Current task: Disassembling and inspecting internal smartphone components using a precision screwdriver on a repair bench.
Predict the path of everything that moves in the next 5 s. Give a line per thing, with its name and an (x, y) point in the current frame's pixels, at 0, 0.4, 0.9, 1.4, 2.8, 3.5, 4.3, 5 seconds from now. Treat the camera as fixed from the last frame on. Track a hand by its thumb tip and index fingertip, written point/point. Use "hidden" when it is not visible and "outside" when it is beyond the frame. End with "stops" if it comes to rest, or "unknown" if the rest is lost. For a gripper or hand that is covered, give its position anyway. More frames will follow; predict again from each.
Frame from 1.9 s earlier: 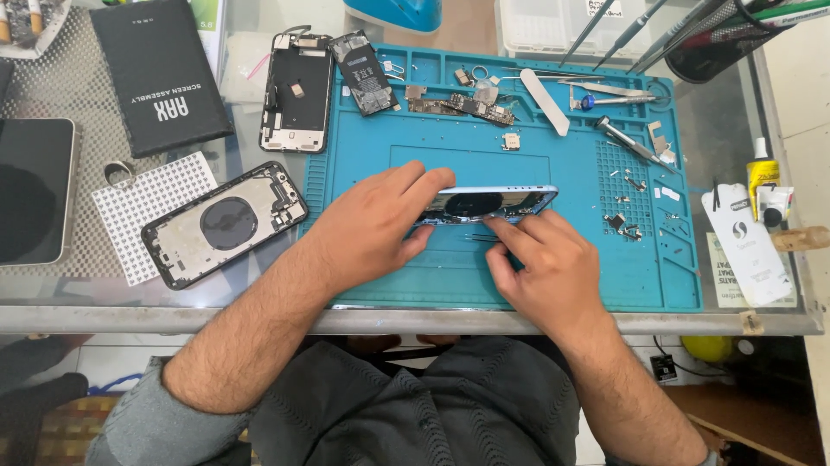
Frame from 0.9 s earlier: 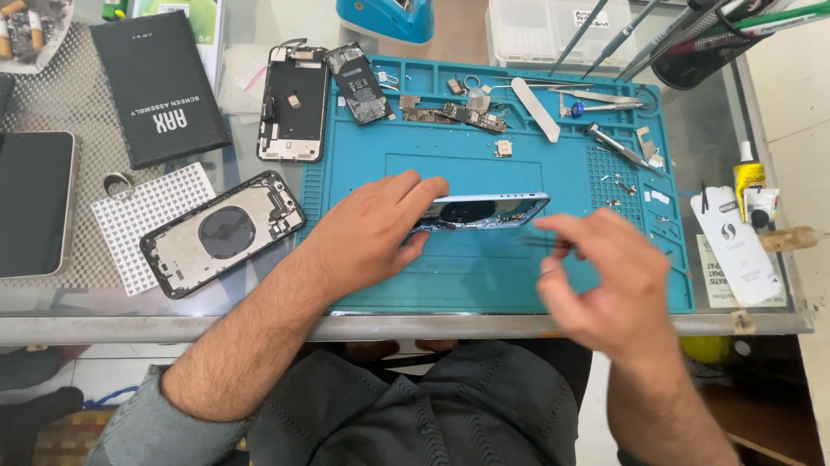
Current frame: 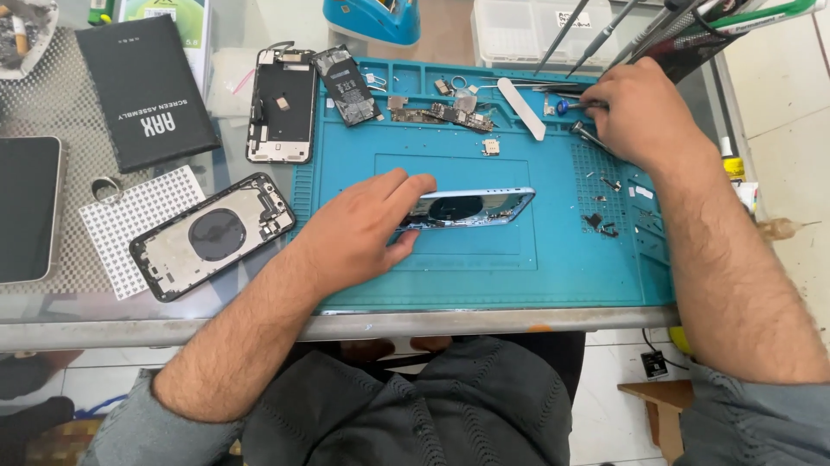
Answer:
blue-capped precision screwdriver: (578, 106) (724, 98) (616, 238) (597, 248) (594, 230) (600, 232) (509, 208) (503, 207)
left hand: (411, 234)/(430, 194) (409, 235)/(429, 195) (412, 233)/(429, 197) (437, 243)/(441, 195) (427, 231)/(465, 182) (426, 231)/(468, 183) (456, 220)/(450, 199) (448, 198)/(446, 204)
right hand: (590, 109)/(583, 104) (710, 96)/(730, 83) (588, 251)/(670, 205) (571, 260)/(633, 222) (569, 243)/(637, 201) (575, 243)/(645, 206) (493, 222)/(534, 179) (487, 221)/(525, 179)

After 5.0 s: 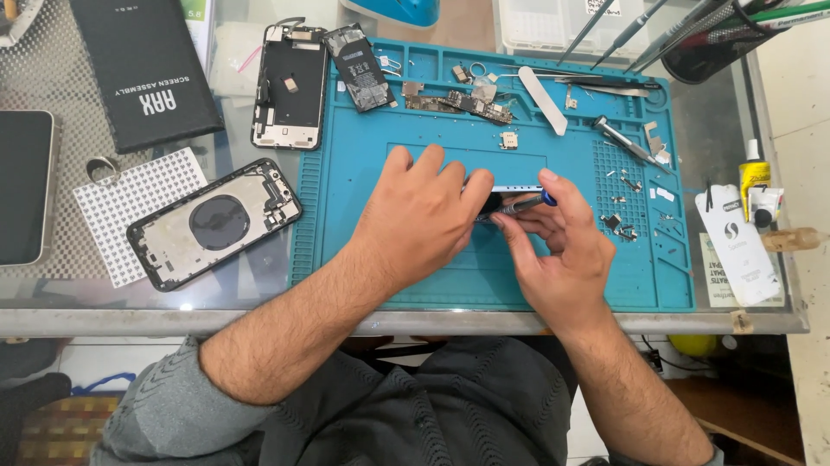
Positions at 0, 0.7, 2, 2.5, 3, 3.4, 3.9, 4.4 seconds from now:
right hand: (499, 220)/(543, 178) (499, 218)/(540, 178) (523, 201)/(540, 171) (516, 194)/(526, 157) (506, 190)/(524, 159) (511, 196)/(520, 160) (493, 196)/(515, 171) (498, 200)/(517, 171)

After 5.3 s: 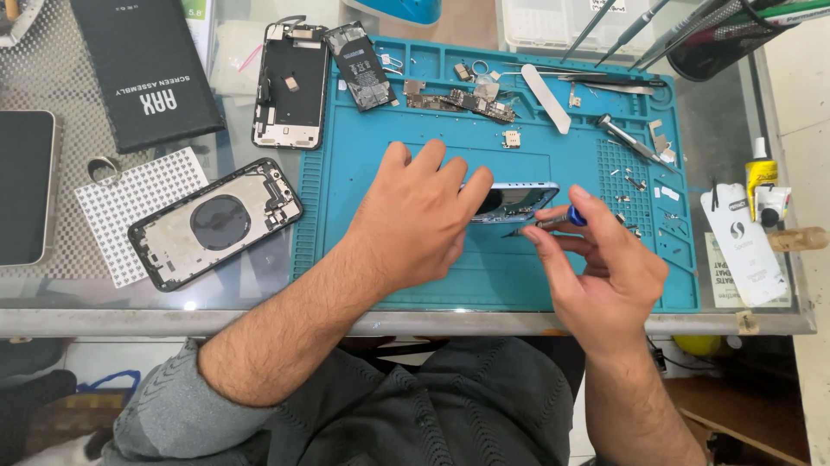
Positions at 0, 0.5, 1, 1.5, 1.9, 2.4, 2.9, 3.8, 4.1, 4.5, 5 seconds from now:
blue-capped precision screwdriver: (547, 224) (608, 236) (600, 257) (597, 260) (598, 262) (596, 247) (513, 210) (507, 210) (537, 241) (534, 266) (534, 268)
left hand: (454, 223)/(463, 191) (438, 213)/(459, 198) (453, 225)/(463, 196) (454, 226)/(464, 194) (451, 225)/(463, 194) (449, 239)/(478, 182) (443, 230)/(482, 175) stops
right hand: (531, 226)/(571, 193) (582, 245)/(673, 203) (576, 270)/(652, 229) (575, 274)/(647, 234) (576, 275)/(649, 237) (571, 257)/(654, 219) (497, 222)/(543, 180) (489, 221)/(534, 184) (514, 251)/(573, 216) (516, 275)/(567, 250) (513, 276)/(567, 249)

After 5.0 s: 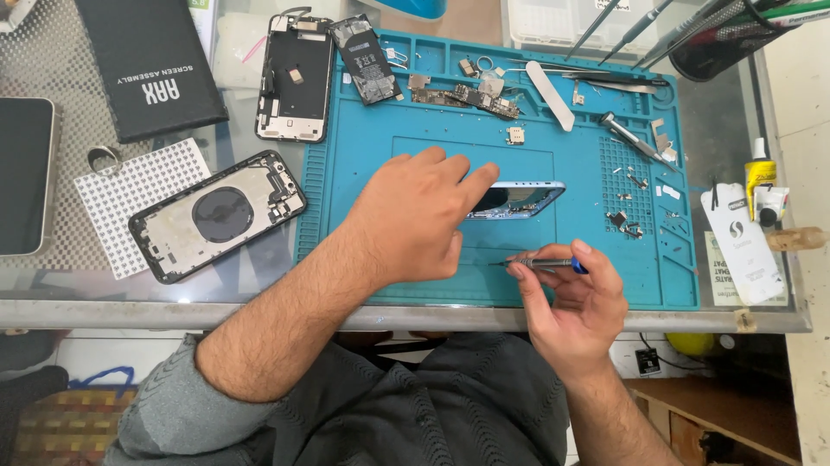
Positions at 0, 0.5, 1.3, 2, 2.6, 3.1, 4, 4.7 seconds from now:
blue-capped precision screwdriver: (541, 263) (536, 262) (531, 264) (517, 207) (509, 201) (507, 202) (542, 231) (541, 232)
right hand: (519, 271)/(575, 244) (519, 273)/(569, 247) (517, 277)/(561, 248) (506, 218)/(546, 176) (503, 213)/(536, 169) (500, 212)/(533, 171) (528, 243)/(588, 195) (527, 242)/(587, 195)

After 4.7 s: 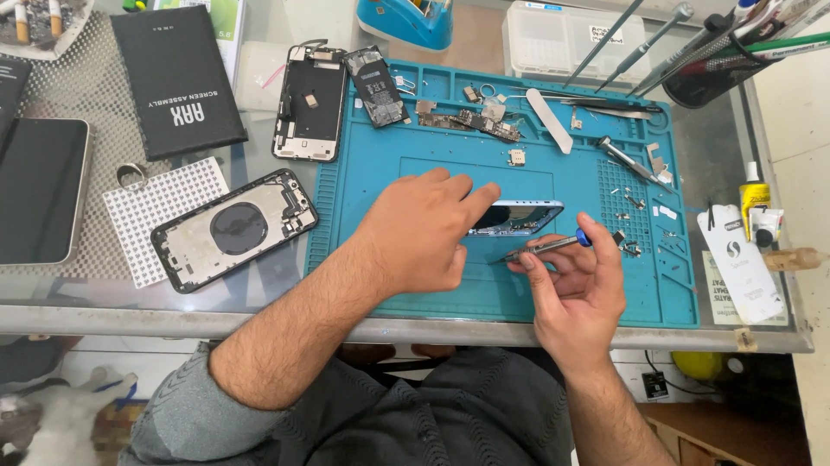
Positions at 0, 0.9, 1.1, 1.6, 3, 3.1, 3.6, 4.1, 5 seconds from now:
blue-capped precision screwdriver: (542, 249) (544, 239) (525, 217) (513, 220) (507, 220) (506, 219) (505, 216) (509, 211) (511, 209)
right hand: (529, 258)/(586, 214) (530, 251)/(589, 205) (514, 229)/(561, 185) (506, 226)/(545, 188) (496, 225)/(528, 190) (499, 223)/(523, 190) (501, 216)/(517, 181) (509, 215)/(521, 183) (507, 210)/(521, 177)

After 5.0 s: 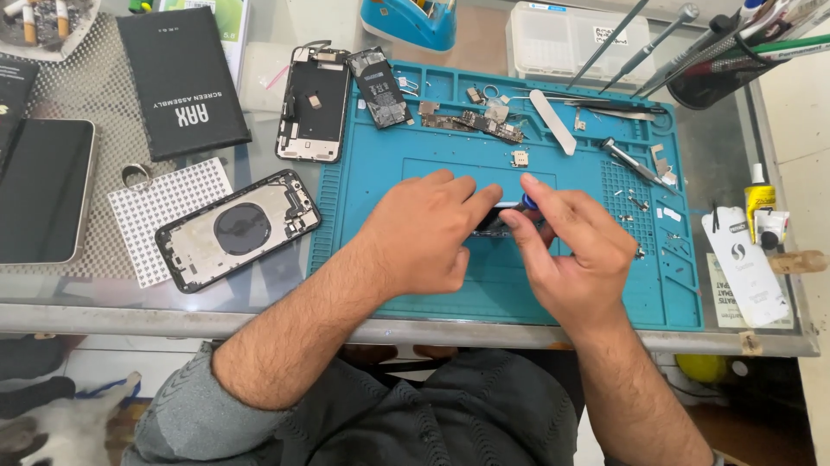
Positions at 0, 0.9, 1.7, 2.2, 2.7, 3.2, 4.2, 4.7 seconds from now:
blue phone housing: (494, 219) (493, 218) (495, 217) (491, 217) (485, 215) (477, 214) (442, 230) (437, 234)
blue-capped precision screwdriver: (514, 210) (512, 209) (665, 196) (618, 109) (599, 116) (617, 124) stops
left hand: (455, 244)/(492, 188) (454, 245)/(494, 188) (487, 217)/(488, 197) (474, 210)/(465, 212) (469, 200)/(456, 209) (452, 181)/(454, 198) (257, 279)/(197, 186) (358, 289)/(332, 221)
right hand: (510, 211)/(524, 178) (511, 207)/(517, 178) (698, 185)/(743, 147) (615, 112)/(594, 94) (595, 119)/(582, 105) (496, 285)/(496, 155) (465, 276)/(459, 195) (459, 275)/(445, 223)

